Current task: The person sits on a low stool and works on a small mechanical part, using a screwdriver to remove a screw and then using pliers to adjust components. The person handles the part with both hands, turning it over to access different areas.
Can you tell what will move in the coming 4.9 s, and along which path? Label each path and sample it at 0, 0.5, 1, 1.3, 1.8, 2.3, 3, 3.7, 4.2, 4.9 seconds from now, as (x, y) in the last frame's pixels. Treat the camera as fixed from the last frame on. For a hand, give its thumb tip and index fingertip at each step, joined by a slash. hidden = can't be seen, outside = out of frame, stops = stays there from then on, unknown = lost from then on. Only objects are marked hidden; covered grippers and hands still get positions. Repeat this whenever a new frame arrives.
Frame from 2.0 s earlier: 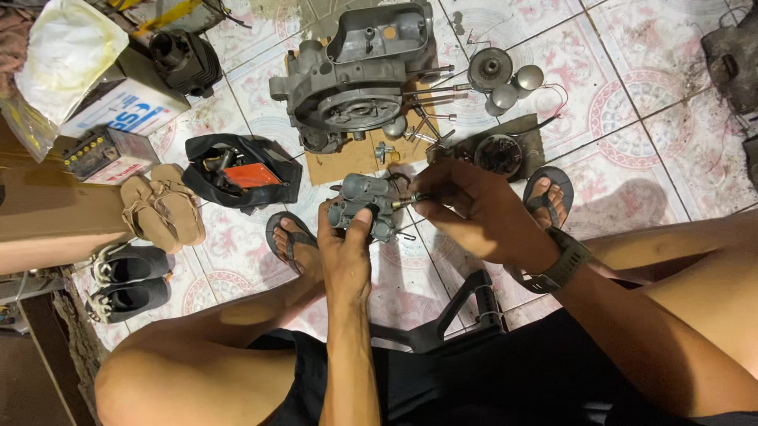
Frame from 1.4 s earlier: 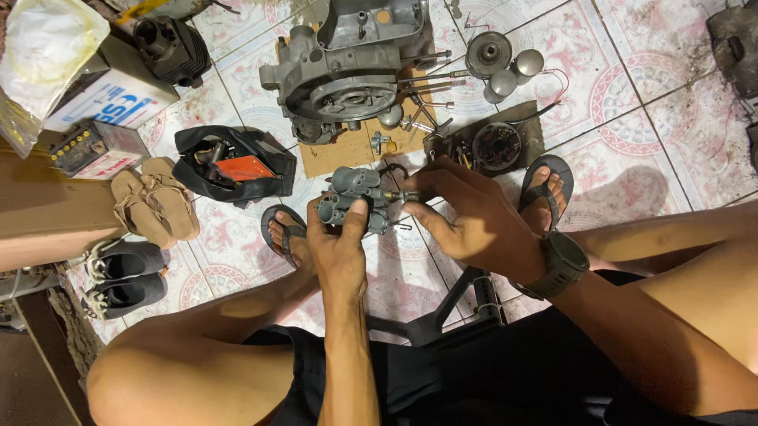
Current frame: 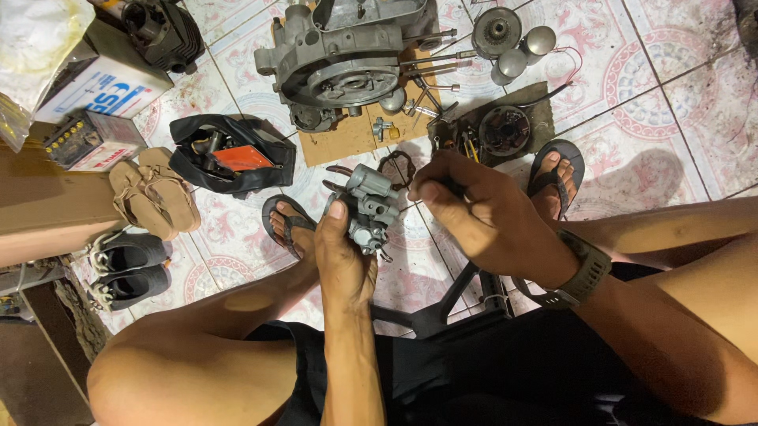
grey metal carburetor body: (365, 208) (365, 210) (361, 206) (359, 202) (353, 201) (360, 199) (365, 198) (376, 191) (410, 176) (414, 175)
left hand: (341, 204)/(366, 187) (342, 209)/(371, 191) (347, 202)/(363, 189) (346, 203)/(336, 183) (356, 202)/(333, 189) (370, 204)/(337, 191) (372, 198)/(352, 195) (354, 183)/(354, 179) (389, 158)/(398, 174) (393, 161)/(401, 176)
right hand: (425, 188)/(417, 195) (437, 176)/(448, 220) (409, 218)/(402, 186) (403, 226)/(400, 200) (401, 223)/(398, 196) (404, 229)/(409, 184) (406, 205)/(408, 190) (493, 100)/(504, 103) (481, 161)/(484, 167) (466, 172)/(466, 166)

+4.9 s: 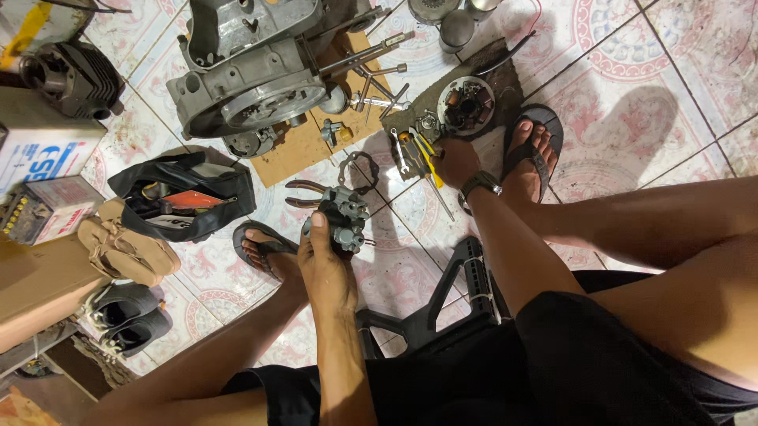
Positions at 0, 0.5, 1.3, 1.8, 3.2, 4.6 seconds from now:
grey metal carburetor body: (343, 219) (348, 219) (356, 217) (356, 217) (351, 218) (321, 238)
black and orange screwdriver: (424, 170) (424, 170) (424, 170) (424, 170) (408, 174) (370, 221)
yellow utility knife: (428, 160) (428, 160) (428, 160) (427, 155) (441, 148) hidden
left hand: (313, 211)/(330, 222) (318, 209)/(334, 222) (325, 207)/(341, 221) (324, 207)/(342, 220) (321, 204)/(339, 217) (286, 225)/(310, 234)
right hand: (433, 156)/(433, 148) (432, 163)/(433, 161) (451, 157)/(453, 152) (428, 170)/(436, 166) (408, 184)/(420, 176) (383, 131)/(383, 124)

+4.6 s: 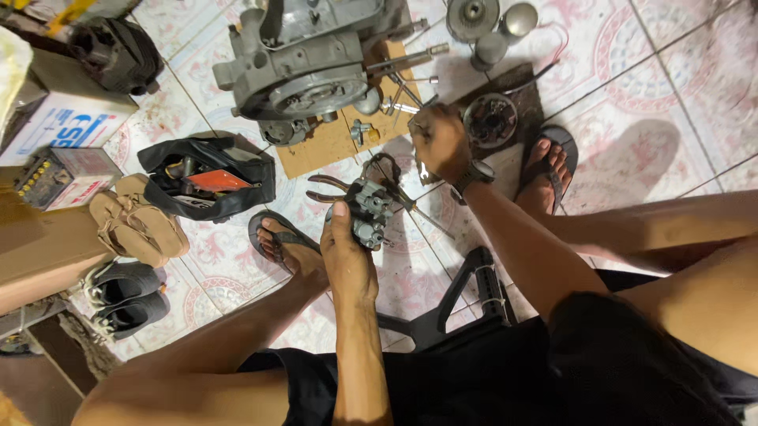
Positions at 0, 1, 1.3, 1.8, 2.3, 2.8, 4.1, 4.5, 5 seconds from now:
grey metal carburetor body: (367, 213) (345, 244) (347, 240) (344, 239) (343, 240) (327, 237) (317, 251) (352, 240) (353, 239)
black and orange screwdriver: (412, 206) (412, 206) (412, 206) (412, 206) (412, 206) (412, 206) (424, 80) (536, 150) (532, 196)
small silver wrench: (420, 148) (377, 257) (382, 257) (374, 258) (372, 256) (358, 179) hidden hidden hidden
left hand: (337, 196)/(356, 209) (323, 234)/(330, 240) (325, 229)/(336, 235) (324, 230)/(335, 236) (321, 230)/(334, 237) (293, 227)/(317, 236) (270, 235)/(307, 242) (311, 240)/(337, 222) (312, 239)/(343, 212)
right hand: (416, 131)/(417, 123) (364, 264)/(365, 251) (373, 263)/(372, 250) (361, 263)/(361, 254) (351, 255)/(360, 251) (376, 162)/(374, 159) (391, 148)/(390, 145) (421, 238)/(433, 208) (397, 260)/(409, 245)

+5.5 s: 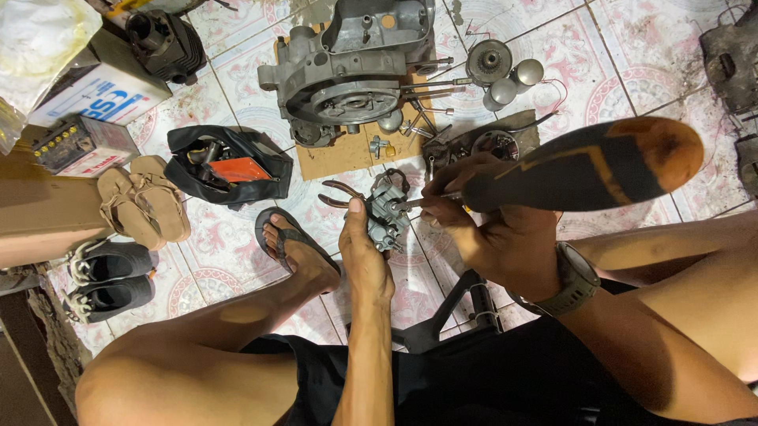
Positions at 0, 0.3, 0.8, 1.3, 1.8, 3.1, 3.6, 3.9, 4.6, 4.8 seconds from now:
grey metal carburetor body: (386, 212) (391, 214) (395, 216) (395, 219) (397, 220) stops
black and orange screwdriver: (539, 174) (503, 152) (508, 170) (496, 159) (495, 158) (500, 167) (490, 165) (493, 181) (494, 175) (500, 154)
left hand: (354, 203)/(380, 192) (360, 201)/(376, 192) (364, 199)/(389, 196) (367, 198)/(393, 194) (370, 198)/(395, 198) (375, 197)/(397, 206) (375, 196)/(396, 210) (376, 196)/(399, 201) stops
right hand: (426, 204)/(450, 195) (433, 199)/(422, 178) (415, 206)/(425, 199) (427, 208)/(422, 192) (445, 199)/(424, 182) (419, 205)/(414, 193) (439, 204)/(432, 188) (427, 211)/(428, 178) (416, 205)/(419, 196) (433, 191)/(425, 181)

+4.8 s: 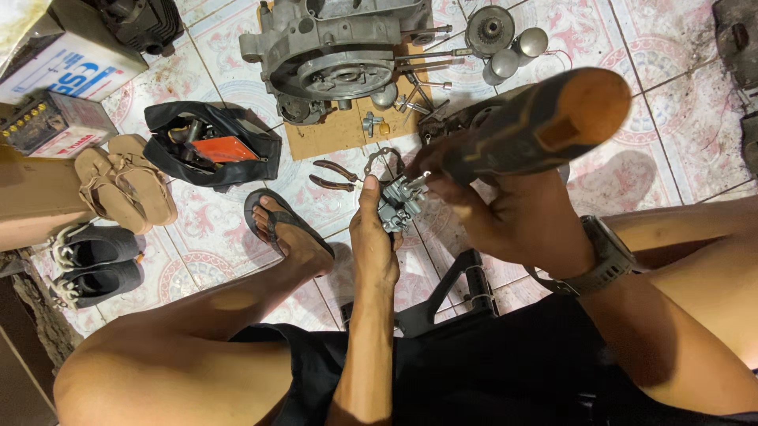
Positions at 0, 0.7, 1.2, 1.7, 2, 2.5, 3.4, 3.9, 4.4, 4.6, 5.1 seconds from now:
grey metal carburetor body: (398, 204) (398, 202) (401, 202) (397, 201) (394, 198) (380, 191) (376, 185) (376, 183) (376, 185) (369, 181) (365, 186)
black and orange screwdriver: (509, 137) (503, 158) (496, 157) (499, 163) (491, 170) (497, 173) (498, 169) (483, 179) (493, 168) (486, 174) (488, 149)
left hand: (370, 180)/(394, 181) (374, 180)/(398, 186) (374, 179)/(397, 185) (370, 181)/(395, 188) (363, 185)/(386, 182) (357, 189)/(375, 176) (358, 189)/(371, 179) (357, 190)/(372, 182) (357, 190)/(366, 179) (359, 190)/(353, 177) (355, 197)/(356, 184)
right hand: (433, 179)/(424, 168) (423, 200)/(444, 160) (454, 199)/(454, 142) (445, 195)/(446, 161) (431, 196)/(461, 153) (440, 191)/(459, 157) (457, 185)/(454, 143) (442, 193)/(432, 144) (440, 184)/(459, 154) (444, 185)/(449, 151) (472, 161)/(495, 124)

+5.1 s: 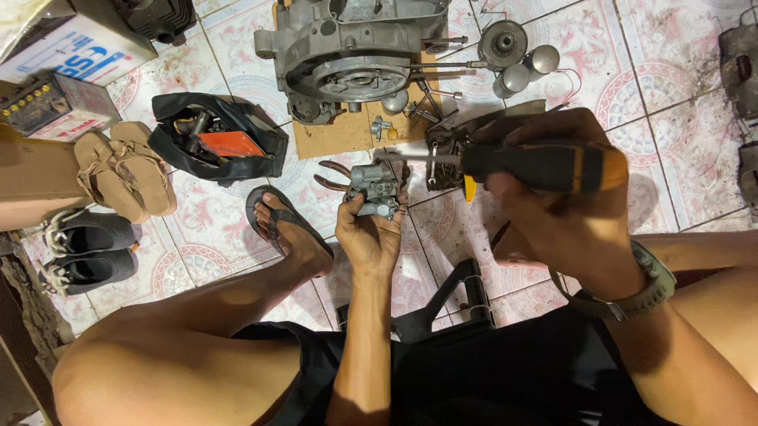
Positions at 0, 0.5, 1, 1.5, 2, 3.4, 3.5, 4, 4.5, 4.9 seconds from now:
grey metal carburetor body: (373, 189) (363, 194) (353, 194) (352, 195) (351, 195) (347, 198) (347, 198) (318, 200) (342, 204) (334, 206)
black and orange screwdriver: (509, 164) (475, 181) (461, 213) (459, 212) (457, 213) (458, 221) (461, 223) (455, 174) (431, 169) (432, 161)
left hand: (363, 200)/(365, 187) (336, 181)/(348, 171) (327, 183)/(338, 172) (325, 184)/(335, 174) (326, 184)/(337, 175) (332, 193)/(329, 195) (333, 194)/(330, 197) (278, 196)/(293, 186) (298, 200)/(290, 171) (304, 204)/(289, 169)
right hand: (493, 175)/(519, 140) (481, 204)/(518, 156) (474, 231)/(482, 199) (471, 231)/(476, 204) (469, 233)/(474, 206) (475, 235)/(483, 216) (480, 239)/(480, 219) (476, 197)/(472, 174) (422, 209)/(430, 185) (400, 190)/(403, 183)

